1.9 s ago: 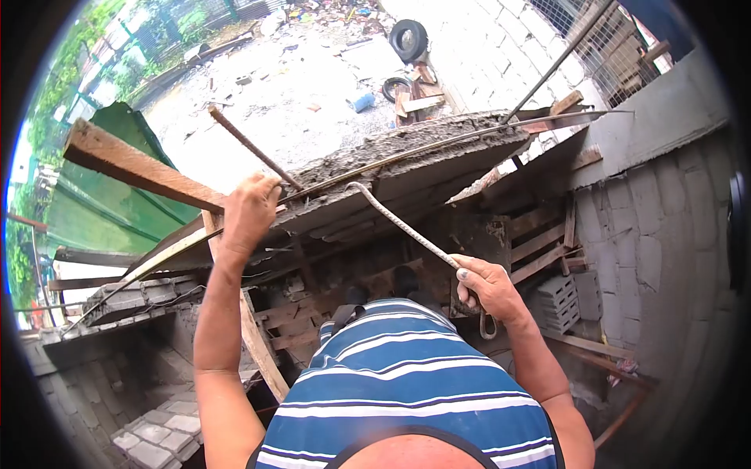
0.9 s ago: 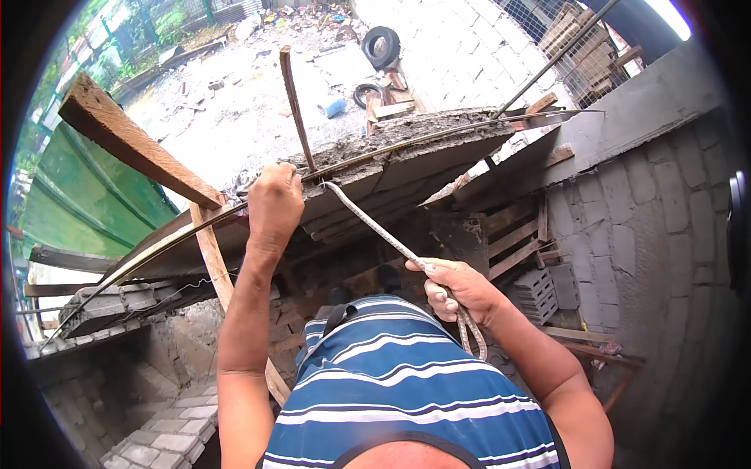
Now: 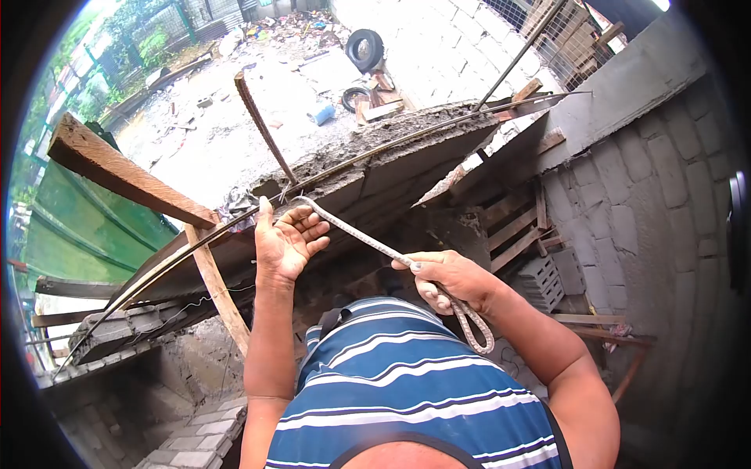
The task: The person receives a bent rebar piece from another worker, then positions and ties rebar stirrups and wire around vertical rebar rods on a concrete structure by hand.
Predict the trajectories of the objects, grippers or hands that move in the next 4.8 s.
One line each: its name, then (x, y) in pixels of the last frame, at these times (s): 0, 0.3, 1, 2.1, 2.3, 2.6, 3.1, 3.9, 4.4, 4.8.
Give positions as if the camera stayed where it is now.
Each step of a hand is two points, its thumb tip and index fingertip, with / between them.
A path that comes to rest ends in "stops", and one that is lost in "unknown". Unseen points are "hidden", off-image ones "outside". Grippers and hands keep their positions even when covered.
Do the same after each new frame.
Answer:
bent rebar hook tool with loop handle: (393, 253) (401, 254) (418, 233) (378, 269) (393, 267) (415, 241) (405, 227) (404, 213) (403, 230) (397, 237)
short thin tie wire: (282, 199) (292, 198) (303, 192) (299, 191) (298, 191) (295, 190) (300, 190) (299, 192) stops
left hand: (265, 196)/(306, 209) (279, 190)/(328, 198) (307, 190)/(324, 195) (299, 200)/(322, 195) (300, 198)/(323, 192) (301, 197)/(319, 195) (295, 193)/(316, 200) (298, 200)/(308, 212) (295, 194)/(299, 205) (322, 202)/(340, 202)
right hand: (416, 265)/(396, 265) (418, 265)/(398, 263) (454, 253)/(457, 247) (425, 319)/(408, 312) (435, 310)/(422, 285) (457, 262)/(464, 241) (448, 252)/(451, 259) (452, 244)/(470, 232) (451, 275)/(459, 265) (442, 309)/(453, 255)

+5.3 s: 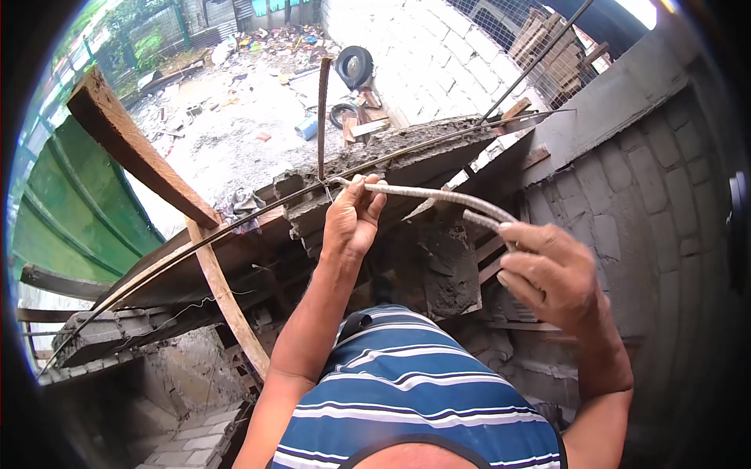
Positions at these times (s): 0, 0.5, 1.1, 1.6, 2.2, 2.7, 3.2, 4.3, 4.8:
bent rebar hook tool with loop handle: (437, 195) (423, 142) (428, 100) (446, 94) (423, 194) (404, 220) (366, 267) (378, 262) (416, 247)
left hand: (356, 176)/(364, 174) (341, 161)/(351, 160) (323, 209)/(311, 200) (334, 196)/(326, 190) (331, 194)/(327, 189) (336, 195)/(336, 187) (346, 190)/(351, 179) (349, 179)/(325, 152) (352, 179)/(320, 156)
right hand: (503, 275)/(511, 252) (512, 220)/(500, 153) (518, 30)/(480, 30) outside/(408, 1) (500, 160)/(493, 168) (441, 236)/(455, 233) (392, 301)/(395, 303) (409, 304)/(414, 303) (449, 280)/(456, 266)

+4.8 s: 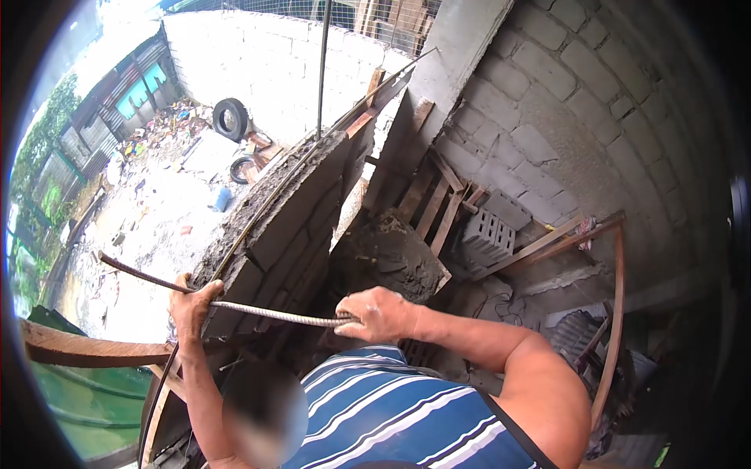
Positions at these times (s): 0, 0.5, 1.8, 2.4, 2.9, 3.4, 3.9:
bent rebar hook tool with loop handle: (293, 318) (298, 281) (292, 290) (296, 312) (290, 271) (288, 293) (355, 222)
left hand: (218, 283)/(189, 274) (208, 273)/(186, 274) (201, 288)/(189, 280) (210, 295)/(188, 275) (203, 289)/(189, 274) (204, 292)/(188, 278) (204, 301)/(171, 298)
right hand: (341, 329)/(344, 311) (334, 278)/(352, 262) (337, 291)/(361, 285) (341, 320)/(362, 317) (321, 269)/(349, 267) (341, 290)/(352, 301) (376, 251)/(377, 266)

